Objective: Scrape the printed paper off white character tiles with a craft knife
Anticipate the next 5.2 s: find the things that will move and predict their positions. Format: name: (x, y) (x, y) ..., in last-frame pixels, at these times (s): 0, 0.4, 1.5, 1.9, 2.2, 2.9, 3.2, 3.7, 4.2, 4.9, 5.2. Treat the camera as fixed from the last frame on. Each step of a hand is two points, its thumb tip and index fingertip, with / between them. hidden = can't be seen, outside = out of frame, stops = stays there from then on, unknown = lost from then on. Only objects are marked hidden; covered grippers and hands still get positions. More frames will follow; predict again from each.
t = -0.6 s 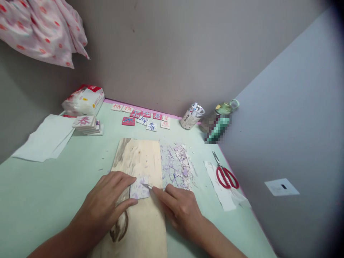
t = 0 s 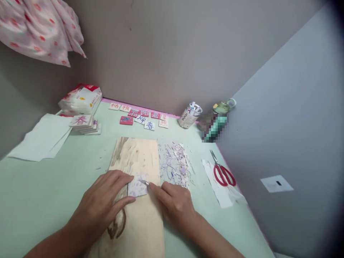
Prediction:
silver craft knife: (148, 184) (150, 184) (151, 190) (150, 188) (149, 188) (148, 187) (146, 179) (151, 192) (151, 190) (151, 190) (146, 187)
left hand: (132, 194)/(133, 180) (132, 193)/(134, 180) (139, 217)/(147, 198) (139, 219)/(147, 197) (138, 219)/(146, 198) (137, 220)/(146, 198) (137, 219)/(147, 197) (132, 208)/(141, 206) (125, 204)/(138, 206) (123, 206)/(137, 205) (125, 210)/(137, 206)
right hand: (160, 196)/(152, 186) (163, 193)/(154, 186) (161, 199)/(152, 190) (161, 197)/(152, 188) (160, 197)/(151, 188) (160, 197)/(152, 188) (157, 191)/(150, 182) (165, 199)/(154, 194) (165, 197)/(154, 192) (163, 195)/(153, 190) (160, 196)/(150, 190)

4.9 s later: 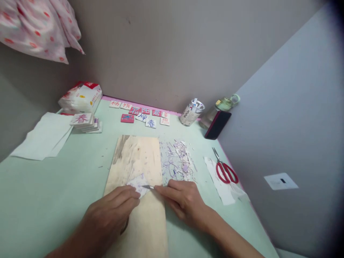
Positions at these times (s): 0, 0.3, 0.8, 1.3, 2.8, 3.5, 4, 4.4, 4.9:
silver craft knife: (153, 187) (148, 185) (149, 187) (149, 188) (152, 189) (152, 179) (153, 189) (155, 188) (151, 181)
left hand: (125, 203)/(139, 202) (127, 207)/(139, 203) (128, 205)/(140, 203) (127, 204)/(139, 203) (128, 203)/(140, 203) (125, 203)/(138, 205) (134, 212)/(147, 195) (137, 213)/(149, 195) (137, 213)/(148, 195)
right hand: (164, 192)/(154, 188) (161, 193)/(151, 187) (162, 194)/(152, 190) (159, 193)/(150, 188) (163, 192)/(153, 189) (156, 182)/(148, 179) (164, 198)/(154, 190) (165, 198)/(157, 189) (160, 194)/(154, 183)

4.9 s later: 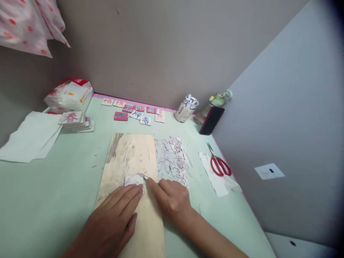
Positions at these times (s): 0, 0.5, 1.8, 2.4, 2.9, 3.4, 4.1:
silver craft knife: (147, 178) (151, 184) (152, 172) (150, 172) (150, 185) (145, 181) (146, 180)
left hand: (134, 210)/(144, 192) (133, 210)/(144, 192) (132, 210)/(146, 192) (125, 213)/(141, 202) (136, 216)/(148, 197) (136, 215)/(146, 198) (137, 219)/(146, 199)
right hand: (156, 190)/(150, 181) (161, 192)/(153, 184) (155, 176)/(150, 172) (154, 177)/(154, 183) (162, 193)/(152, 185) (157, 188)/(147, 183) (158, 186)/(148, 181)

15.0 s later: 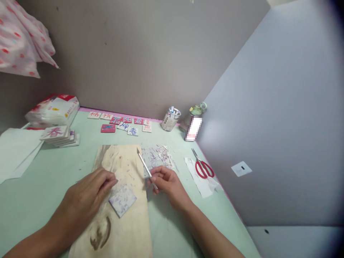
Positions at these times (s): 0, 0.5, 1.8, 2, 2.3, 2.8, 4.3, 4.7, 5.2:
silver craft knife: (148, 171) (165, 167) (149, 184) (144, 198) (139, 194) (133, 189) (133, 188) (132, 191) (133, 193)
white tile with purple paper remnants: (123, 200) (129, 202) hidden hidden (121, 196) stops
left hand: (116, 184)/(113, 187) (137, 213)/(140, 184) unknown
right hand: (150, 178)/(149, 175) (161, 177)/(160, 173) (153, 188)/(145, 182) (148, 201)/(138, 196) (148, 200)/(138, 194) (145, 199)/(135, 189) (143, 202)/(135, 193) stops

